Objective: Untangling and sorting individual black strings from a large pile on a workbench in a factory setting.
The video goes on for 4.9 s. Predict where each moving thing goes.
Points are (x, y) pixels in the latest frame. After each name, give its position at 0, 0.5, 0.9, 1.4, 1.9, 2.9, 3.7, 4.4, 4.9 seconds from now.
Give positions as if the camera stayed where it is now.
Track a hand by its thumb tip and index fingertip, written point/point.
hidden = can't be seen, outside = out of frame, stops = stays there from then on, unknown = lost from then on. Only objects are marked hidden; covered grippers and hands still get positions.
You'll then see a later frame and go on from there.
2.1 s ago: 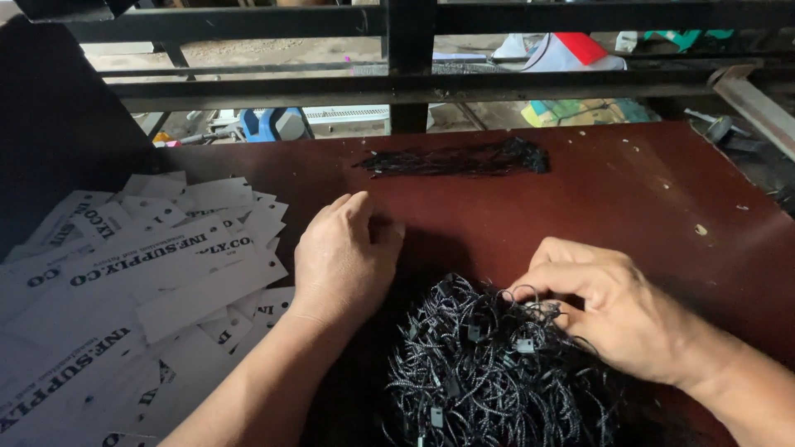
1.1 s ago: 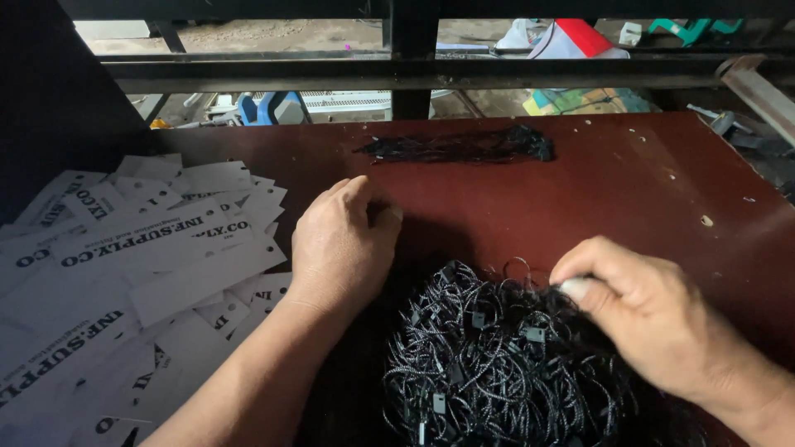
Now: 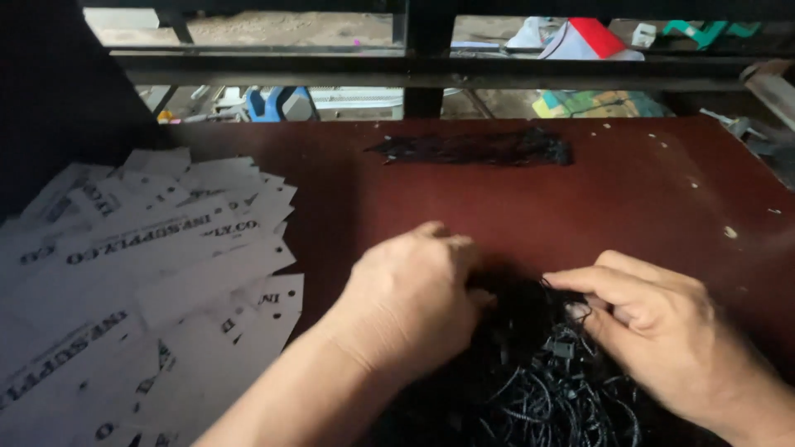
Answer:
black tag string: (569, 305) (565, 303) (585, 283) (581, 284) (582, 295) (595, 262) (527, 223) (483, 169) (474, 159)
left hand: (486, 298)/(489, 269) (428, 268)/(429, 275) (450, 262)/(450, 265) (568, 274)/(523, 294) (581, 270)/(539, 286) (617, 321)/(579, 229) (451, 242)/(457, 250) (391, 168)/(386, 179) (396, 154)/(383, 154)
right hand: (578, 311)/(549, 285) (575, 308)/(550, 286) (585, 260)/(563, 228) (583, 263)/(566, 210) (545, 286)/(568, 319) (600, 248)/(596, 225) (597, 220)/(596, 218) (568, 182)/(564, 183) (552, 161)/(557, 164)

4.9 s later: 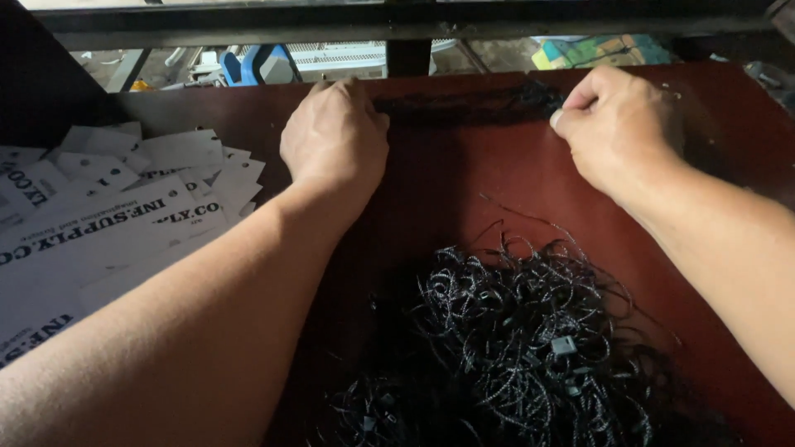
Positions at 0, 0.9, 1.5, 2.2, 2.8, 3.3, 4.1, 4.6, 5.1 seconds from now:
black tag string: hidden hidden (590, 303) (600, 250) (594, 273) (616, 271) (615, 225) (576, 217) (701, 210)
left hand: (380, 114)/(365, 115) (474, 285)/(454, 247) (445, 272)/(425, 286) (448, 272)/(438, 269) (445, 271)/(442, 267) (443, 272)/(438, 270) (658, 259)/(639, 277) (483, 277)/(466, 300) outside/(645, 184)
right hand: (559, 116)/(564, 119) (536, 284)/(506, 255) (557, 302)/(558, 301) (639, 236)/(629, 217) (641, 271)/(617, 267) (652, 256)/(630, 251) (646, 184)/(625, 181) (684, 177)/(671, 162) (730, 179)/(739, 153)

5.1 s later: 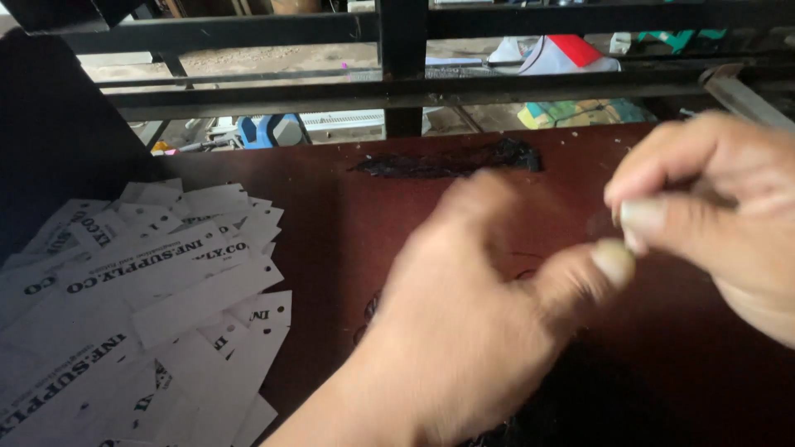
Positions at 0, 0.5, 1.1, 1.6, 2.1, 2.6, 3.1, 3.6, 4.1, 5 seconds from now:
black tag string: (611, 236) (592, 263) (447, 203) (450, 184) (453, 182) (447, 179) hidden hidden hidden hidden
left hand: (628, 254)/(560, 217) (545, 371)/(538, 402) (355, 211)/(353, 221) (357, 186)/(362, 197) (360, 189)/(360, 197) (409, 212)/(391, 202) (426, 217)/(412, 195) (426, 223)/(408, 190) (455, 301)/(443, 281) (438, 262)/(432, 270)
right hand: (625, 212)/(628, 194) (661, 169)/(666, 158) (544, 198)/(527, 202) (536, 181)/(530, 184) (543, 173)/(533, 179) (520, 194)/(503, 180) (516, 194)/(501, 187) (516, 200)/(499, 181) (499, 300)/(483, 285) (478, 307)/(508, 319)

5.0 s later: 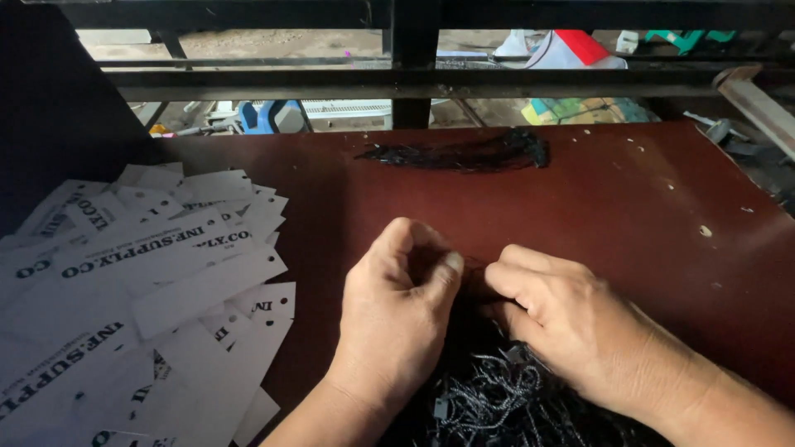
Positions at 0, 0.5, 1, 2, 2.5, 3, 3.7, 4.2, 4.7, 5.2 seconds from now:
black tag string: hidden hidden (520, 282) (592, 240) (562, 254) (509, 216) (477, 199) (463, 170) stops
left hand: (452, 257)/(446, 266) (421, 270)/(427, 253) (518, 331)/(509, 281) (564, 291)/(574, 307) (575, 273)/(517, 167) (410, 212)/(415, 239) (384, 186)/(382, 198) (377, 173)/(382, 179) (373, 156)/(373, 165) (358, 204)/(362, 205)
right hand: (490, 305)/(521, 318) (531, 310)/(509, 304) (541, 268)/(524, 272) (644, 186)/(638, 188) (558, 252)/(556, 250) (607, 225)/(597, 222) (579, 215)/(561, 212) (542, 178)/(543, 176) (539, 157)/(546, 164) (585, 192)/(580, 195)

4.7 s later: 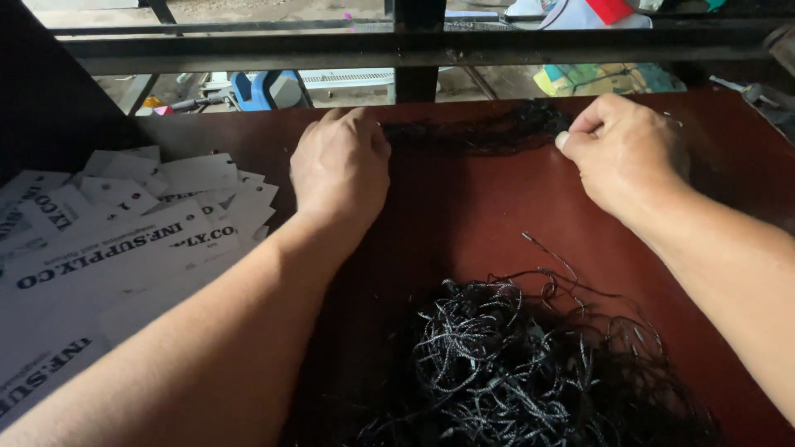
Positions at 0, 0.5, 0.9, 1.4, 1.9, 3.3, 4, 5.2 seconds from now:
black tag string: hidden hidden (565, 312) (593, 315) (588, 281) (638, 275) (507, 211) (480, 156)
left hand: (373, 137)/(374, 146) (356, 196)/(360, 196) (448, 295)/(440, 285) (426, 263)/(412, 284) (474, 249)/(467, 237) (649, 308)/(636, 300) (380, 224)/(399, 216) (383, 164)/(383, 174)
right hand: (564, 135)/(572, 143) (621, 179)/(613, 182) (581, 320)/(573, 319) (622, 316)/(619, 323) (617, 268)/(615, 284) (618, 197)/(610, 206) (626, 208)/(616, 206) (570, 166)/(562, 172)

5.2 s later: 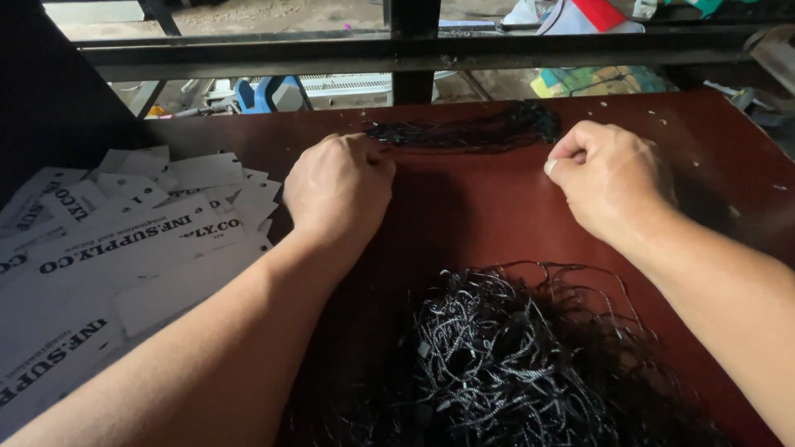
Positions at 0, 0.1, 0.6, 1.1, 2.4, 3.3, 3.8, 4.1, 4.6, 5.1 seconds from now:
black tag string: hidden hidden hidden hidden (560, 296) (554, 294) (556, 274) (542, 261) (557, 202) (545, 218)
left hand: (380, 163)/(379, 172) (383, 156)/(379, 167) (401, 146)/(383, 140) (363, 141)/(360, 136) (433, 279)/(446, 248) (429, 263)/(413, 272) (494, 265)/(472, 280) (552, 247)/(479, 306) (471, 221)/(454, 251) (580, 253)/(562, 191)
right hand: (559, 163)/(552, 169) (560, 159)/(549, 164) (549, 145)/(554, 153) (594, 133)/(577, 139) (579, 294)/(573, 300) (580, 298)/(575, 300) (593, 259)/(575, 231) (530, 278)/(527, 260) (660, 159)/(662, 168) (554, 191)/(543, 195)

